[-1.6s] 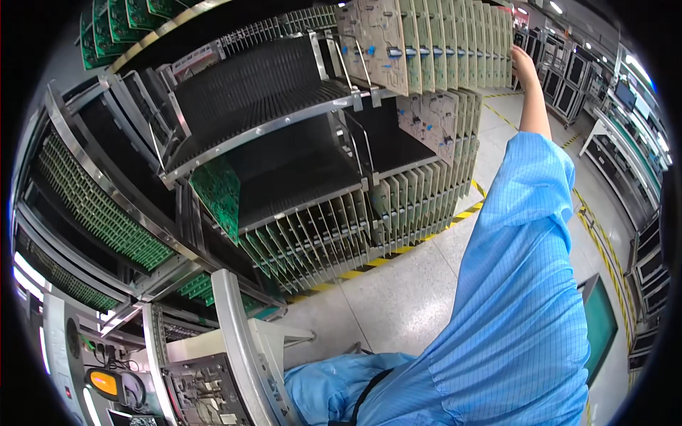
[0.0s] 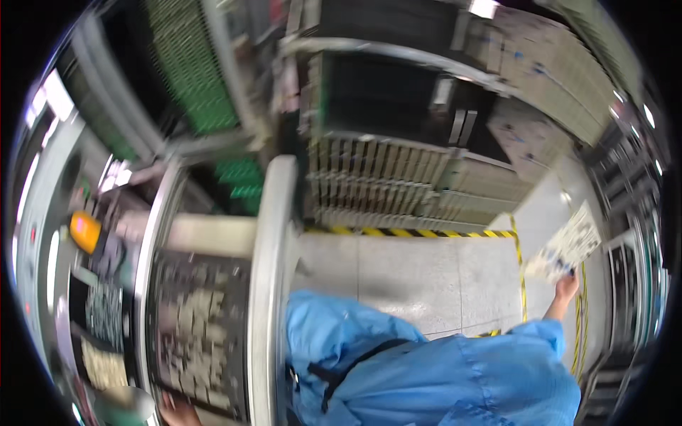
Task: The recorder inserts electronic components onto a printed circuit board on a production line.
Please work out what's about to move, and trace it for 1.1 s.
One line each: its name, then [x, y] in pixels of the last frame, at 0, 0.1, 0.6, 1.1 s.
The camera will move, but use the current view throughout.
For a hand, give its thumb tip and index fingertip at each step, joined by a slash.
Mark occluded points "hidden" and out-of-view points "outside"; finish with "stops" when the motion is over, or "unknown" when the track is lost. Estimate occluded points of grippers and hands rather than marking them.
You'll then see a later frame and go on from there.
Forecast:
cream printed circuit board: [565, 245] [519, 256] [273, 217] [171, 220]
left hand: [158, 407]/[157, 394] [160, 401]/[161, 388] [171, 398]/[176, 390] [188, 401]/[190, 391]
right hand: [571, 263]/[569, 255] [547, 250]/[542, 243] [357, 187]/[342, 185] [222, 202]/[212, 198]

